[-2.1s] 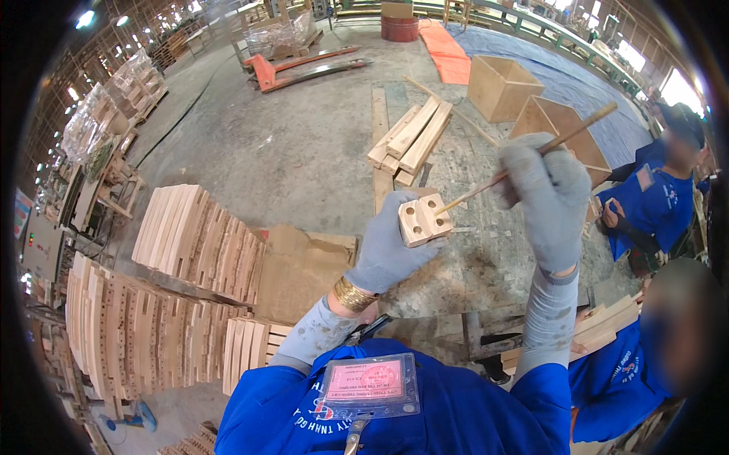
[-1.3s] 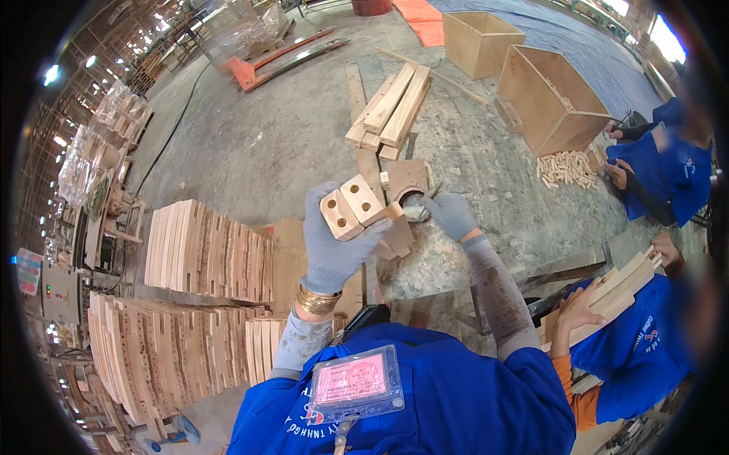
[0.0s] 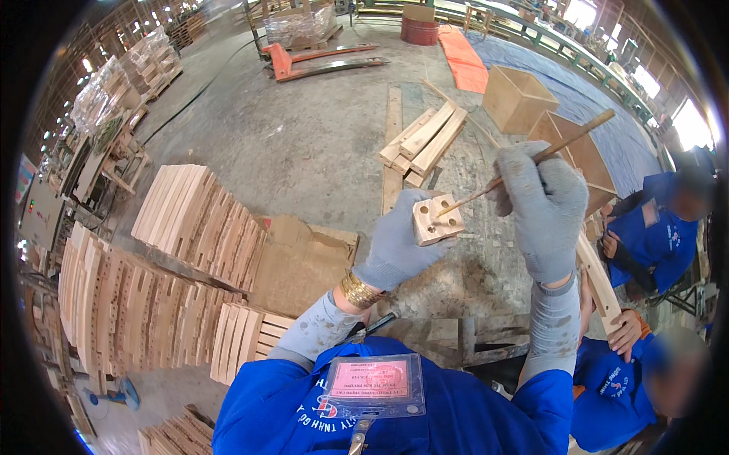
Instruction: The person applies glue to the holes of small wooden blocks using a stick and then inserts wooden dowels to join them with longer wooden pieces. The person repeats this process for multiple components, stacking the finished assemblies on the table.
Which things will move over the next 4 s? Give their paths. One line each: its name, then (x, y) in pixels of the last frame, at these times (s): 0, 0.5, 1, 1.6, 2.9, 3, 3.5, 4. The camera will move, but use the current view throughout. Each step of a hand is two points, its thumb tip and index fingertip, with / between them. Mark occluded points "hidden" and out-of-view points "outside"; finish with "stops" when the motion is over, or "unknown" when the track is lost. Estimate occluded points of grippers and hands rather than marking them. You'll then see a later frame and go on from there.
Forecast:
thin wooden glue stick: (525, 164) (465, 150) (511, 153) (463, 242) (452, 234) (451, 237) (461, 249) (491, 233)
bundle of drilled wooden rails: (436, 222) (438, 221) (437, 223) (439, 233) (337, 220) (341, 221) (352, 221) (373, 222)
left hand: (456, 244)/(433, 201) (457, 246)/(431, 203) (457, 241)/(434, 203) (457, 265)/(429, 192) (306, 199)/(330, 190) (311, 200)/(332, 193) (324, 200)/(338, 198) (343, 198)/(360, 199)
right hand: (498, 159)/(492, 172) (444, 167)/(451, 170) (492, 158)/(487, 163) (459, 246)/(446, 221) (446, 231)/(444, 242) (445, 235)/(445, 245) (467, 252)/(459, 246) (490, 228)/(481, 227)

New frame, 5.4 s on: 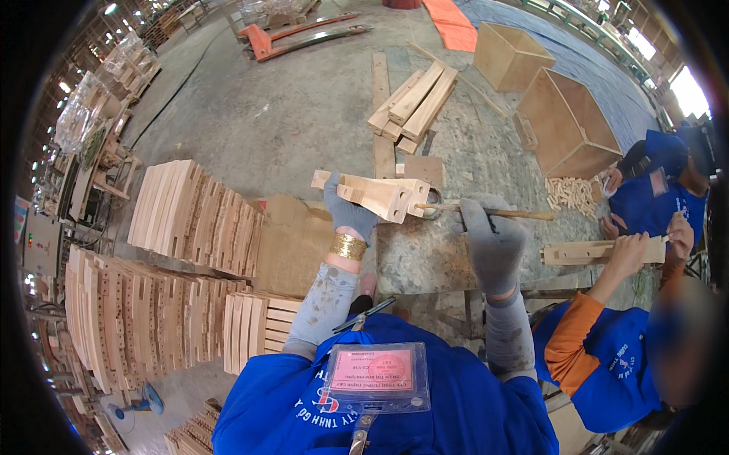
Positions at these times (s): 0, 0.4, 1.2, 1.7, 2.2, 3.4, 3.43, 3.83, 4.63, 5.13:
thin wooden glue stick: (485, 210) (497, 212) (451, 203) (480, 196) (469, 200) (451, 200) (451, 201) (476, 203) (464, 215) (455, 234)
bundle of drilled wooden rails: (371, 195) (370, 193) (351, 198) (353, 197) (363, 199) (351, 200) (352, 199) (353, 194) (364, 193) (375, 176)
left hand: (335, 172)/(358, 168) (333, 172)/(354, 169) (312, 183)/(332, 179) (317, 182)/(334, 178) (329, 180)/(350, 177) (317, 182)/(335, 180) (317, 182)/(335, 180) (319, 180)/(338, 179) (329, 176)/(351, 173) (337, 157)/(355, 156)
right hand: (466, 209)/(462, 208) (493, 203)/(482, 207) (439, 203)/(441, 207) (492, 193)/(476, 194) (454, 194)/(447, 193) (445, 198)/(449, 209) (445, 201)/(449, 211) (484, 198)/(470, 203) (446, 216)/(441, 214) (464, 247)/(460, 241)

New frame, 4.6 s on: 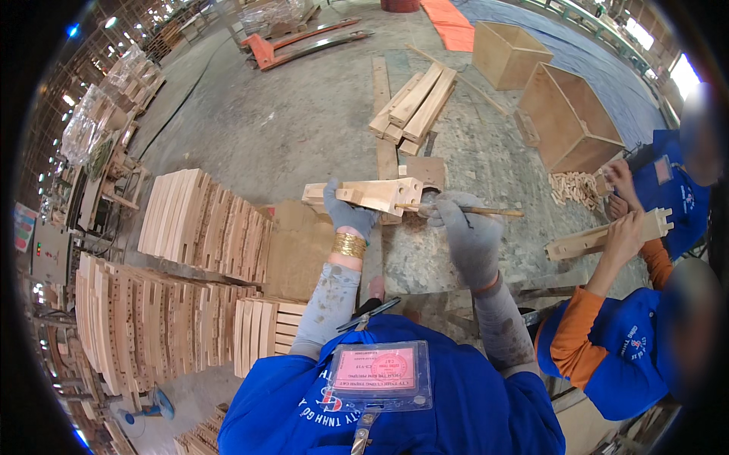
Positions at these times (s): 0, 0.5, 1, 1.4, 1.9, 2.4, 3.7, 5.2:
thin wooden glue stick: (460, 209) (451, 228) (565, 263) (561, 276) (442, 145) (432, 132) (578, 183) (473, 213)
bundle of drilled wooden rails: (366, 195) (375, 177) (497, 163) (521, 176) (520, 166) (520, 166) hidden hidden
bundle of drilled wooden rails: (424, 100) (424, 100) (424, 100) (424, 100) (426, 107) (423, 97) (528, 175) (375, 211)
left hand: (331, 179)/(353, 176) (338, 161)/(357, 160) (495, 157)/(486, 153) (539, 182)/(512, 159) (411, 128)/(398, 105) (400, 85)/(387, 77) (547, 176)/(555, 131) (403, 224)/(355, 162)
right hand: (443, 211)/(438, 210) (461, 241)/(457, 235) (551, 280)/(551, 272) (544, 300)/(549, 287) (434, 147)/(448, 132) (421, 130)/(442, 119) (555, 161)/(569, 138) (473, 207)/(463, 211)

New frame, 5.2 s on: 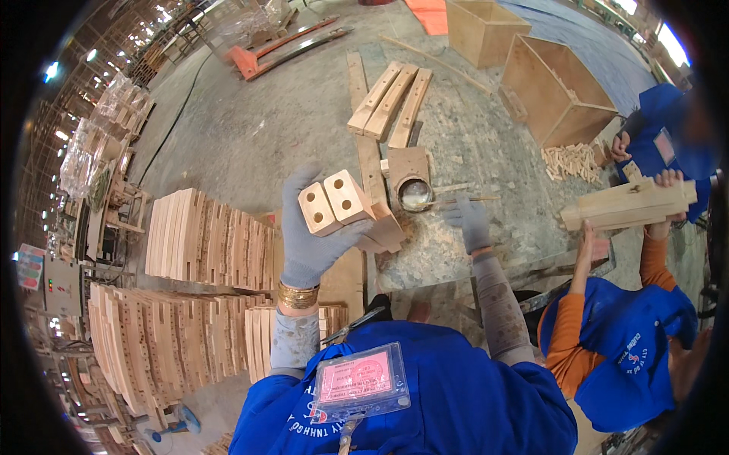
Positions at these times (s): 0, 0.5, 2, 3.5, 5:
thin wooden glue stick: (461, 200) (496, 109) (409, 119) (432, 190) (337, 107)
bundle of drilled wooden rails: (351, 212) (388, 195) (391, 193) (369, 205) (391, 190)
left hand: (371, 224)/(315, 168) (403, 219)/(371, 176) (408, 220)/(373, 174) (385, 225)/(348, 183) (404, 217)/(375, 178)
right hand: (460, 194)/(451, 199) (502, 82)/(493, 94) (366, 144)/(397, 147) (423, 189)/(433, 201) (312, 150)/(330, 135)

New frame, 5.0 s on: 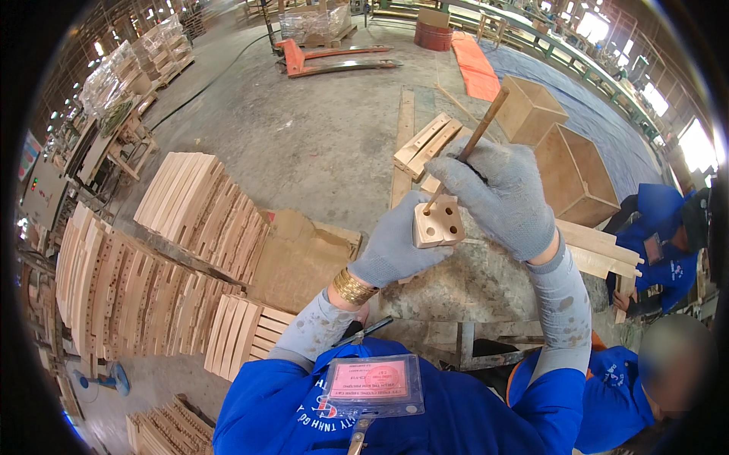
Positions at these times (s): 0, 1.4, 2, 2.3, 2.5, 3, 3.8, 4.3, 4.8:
thin wooden glue stick: (468, 149) (477, 225) (508, 175) (506, 178) (542, 181) (463, 248) (472, 147) (478, 242) (475, 238)
bundle of drilled wooden rails: (436, 225) (425, 228) (437, 225) (439, 227) (436, 226) (436, 231) (374, 180) (336, 188) (347, 195)
left hand: (455, 249)/(438, 211) (440, 242)/(420, 203) (457, 247)/(437, 204) (459, 249)/(438, 205) (457, 247)/(435, 205) (454, 245)/(427, 204) (361, 204)/(398, 184) (296, 166)/(318, 153) (310, 173)/(331, 161)
right hand: (441, 171)/(448, 165) (477, 217)/(471, 225) (479, 180)/(479, 191) (477, 184)/(480, 198) (542, 165)/(526, 177) (460, 262)/(460, 228) (471, 182)/(473, 160) (471, 239)/(471, 234) (454, 233)/(455, 227)

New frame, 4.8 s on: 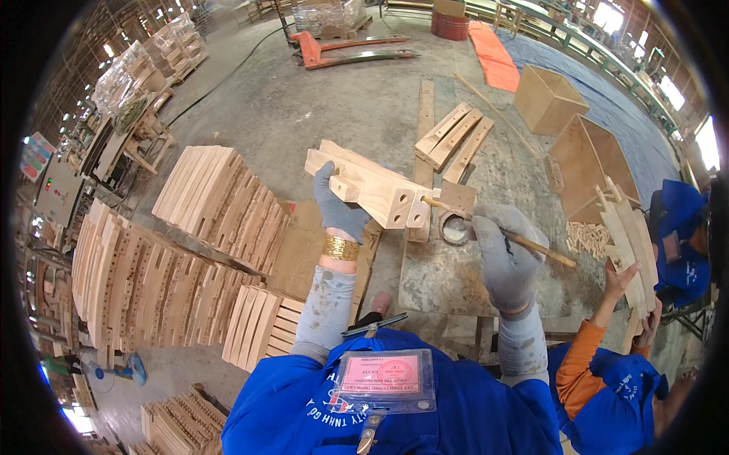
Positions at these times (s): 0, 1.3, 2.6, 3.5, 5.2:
thin wooden glue stick: (499, 231) (486, 233) (510, 230) (517, 224) (475, 247)
bundle of drilled wooden rails: (368, 185) (372, 198) (392, 206) (393, 202) (381, 193)
left hand: (330, 164)/(351, 151) (348, 174)/(362, 172) (367, 183)/(384, 183) (365, 180)/(382, 179) (353, 174)/(373, 175)
right hand: (478, 226)/(479, 219) (479, 235)/(480, 238) (506, 230)/(502, 227) (508, 220)/(500, 217) (472, 246)/(472, 243)

